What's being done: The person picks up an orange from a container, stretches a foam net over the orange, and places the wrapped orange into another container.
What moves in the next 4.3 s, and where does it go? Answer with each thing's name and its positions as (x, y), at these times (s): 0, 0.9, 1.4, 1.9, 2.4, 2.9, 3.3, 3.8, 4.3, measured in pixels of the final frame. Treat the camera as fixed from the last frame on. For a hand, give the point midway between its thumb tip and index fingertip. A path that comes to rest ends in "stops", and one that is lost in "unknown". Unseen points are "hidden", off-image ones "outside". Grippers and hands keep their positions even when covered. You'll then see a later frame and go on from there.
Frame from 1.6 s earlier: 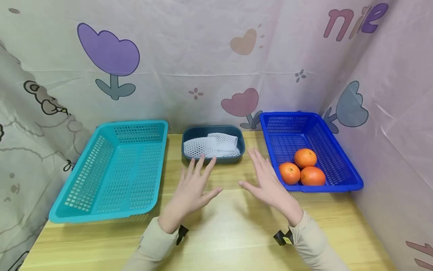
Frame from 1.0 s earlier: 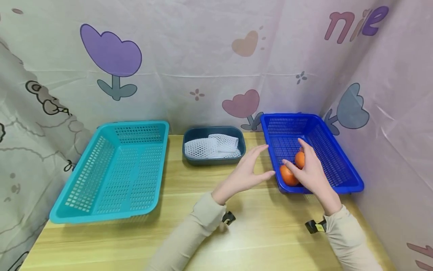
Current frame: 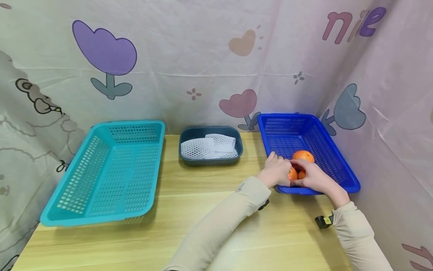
orange: (290, 174) (299, 166) (292, 148) (236, 159) (216, 184) (214, 190) stops
left hand: (285, 177) (296, 168) (288, 148) (232, 161) (211, 185) (208, 193) stops
right hand: (287, 173) (295, 167) (297, 151) (238, 161) (217, 185) (214, 193) stops

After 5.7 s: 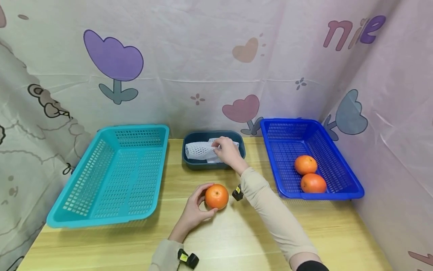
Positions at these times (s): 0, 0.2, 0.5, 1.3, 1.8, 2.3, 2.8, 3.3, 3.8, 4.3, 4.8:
white foam net sleeve: (202, 151) (202, 144) (205, 136) (219, 138) (218, 156) (216, 178) (211, 198) (212, 207) (217, 205) (219, 195) (217, 194)
left hand: (211, 199) (211, 200) (212, 200) (207, 191) (197, 179) (199, 181) (201, 186) (202, 187) (211, 197) (205, 183) (200, 182)
right hand: (209, 149) (211, 144) (214, 137) (228, 150) (226, 171) (217, 188) (220, 185) (214, 191) (219, 184) (224, 178) (222, 180)

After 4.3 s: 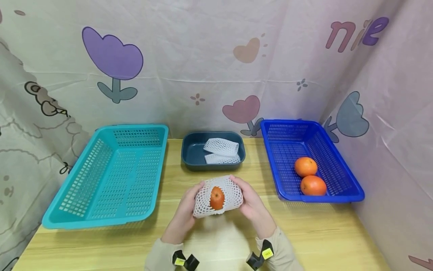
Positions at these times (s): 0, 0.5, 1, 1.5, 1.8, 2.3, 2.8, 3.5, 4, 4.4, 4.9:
orange: (216, 199) (216, 199) (216, 199) (216, 199) (216, 199) (216, 199) (214, 197) (212, 192) (211, 186) stops
white foam net sleeve: (218, 196) (216, 196) (216, 198) (215, 199) (215, 199) (215, 199) (217, 198) (215, 194) (211, 188) (210, 184) (209, 185)
left hand: (204, 184) (199, 183) (198, 191) (198, 190) (197, 190) (195, 190) (211, 194) (211, 194) (206, 188) (202, 183) (204, 184)
right hand: (224, 179) (222, 182) (221, 186) (221, 188) (221, 188) (222, 189) (222, 189) (221, 190) (220, 184) (217, 187) (215, 191)

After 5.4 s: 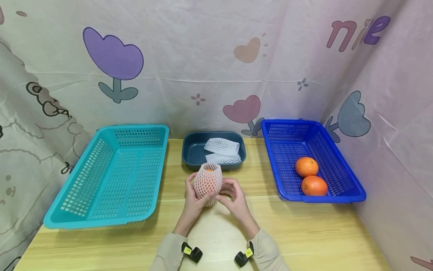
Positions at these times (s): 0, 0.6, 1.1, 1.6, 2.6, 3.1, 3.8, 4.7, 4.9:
orange: (208, 183) (212, 186) (213, 184) (212, 185) (218, 183) (218, 178) (218, 156) (219, 158) (222, 160)
white foam net sleeve: (208, 184) (214, 186) (213, 184) (212, 185) (219, 183) (218, 178) (219, 157) (219, 158) (222, 160)
left hand: (201, 184) (205, 189) (204, 185) (204, 187) (212, 185) (212, 185) (203, 151) (209, 162) (211, 167)
right hand: (215, 190) (218, 188) (221, 185) (217, 188) (225, 176) (219, 174) (221, 155) (226, 150) (224, 155)

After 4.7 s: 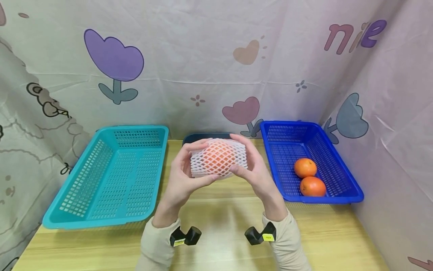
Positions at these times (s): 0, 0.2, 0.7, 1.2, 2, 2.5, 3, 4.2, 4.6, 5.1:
right hand: (226, 150) (223, 155) (224, 156) (227, 155) (227, 157) (227, 167) (229, 162) (230, 165) (237, 167) (238, 170)

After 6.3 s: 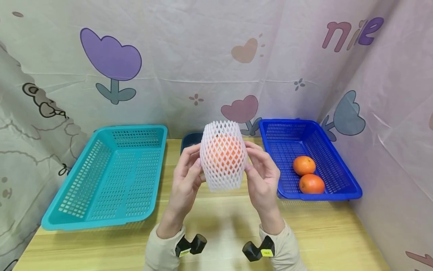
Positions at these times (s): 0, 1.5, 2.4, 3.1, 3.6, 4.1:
orange: (223, 154) (222, 160) (223, 173) (221, 175) (182, 187) (139, 147)
white foam net sleeve: (223, 156) (222, 160) (225, 173) (221, 175) (181, 188) (138, 147)
left hand: (198, 152) (212, 168) (220, 176) (210, 173) (171, 183) (128, 142)
right hand: (243, 158) (239, 153) (228, 165) (221, 174) (182, 182) (140, 139)

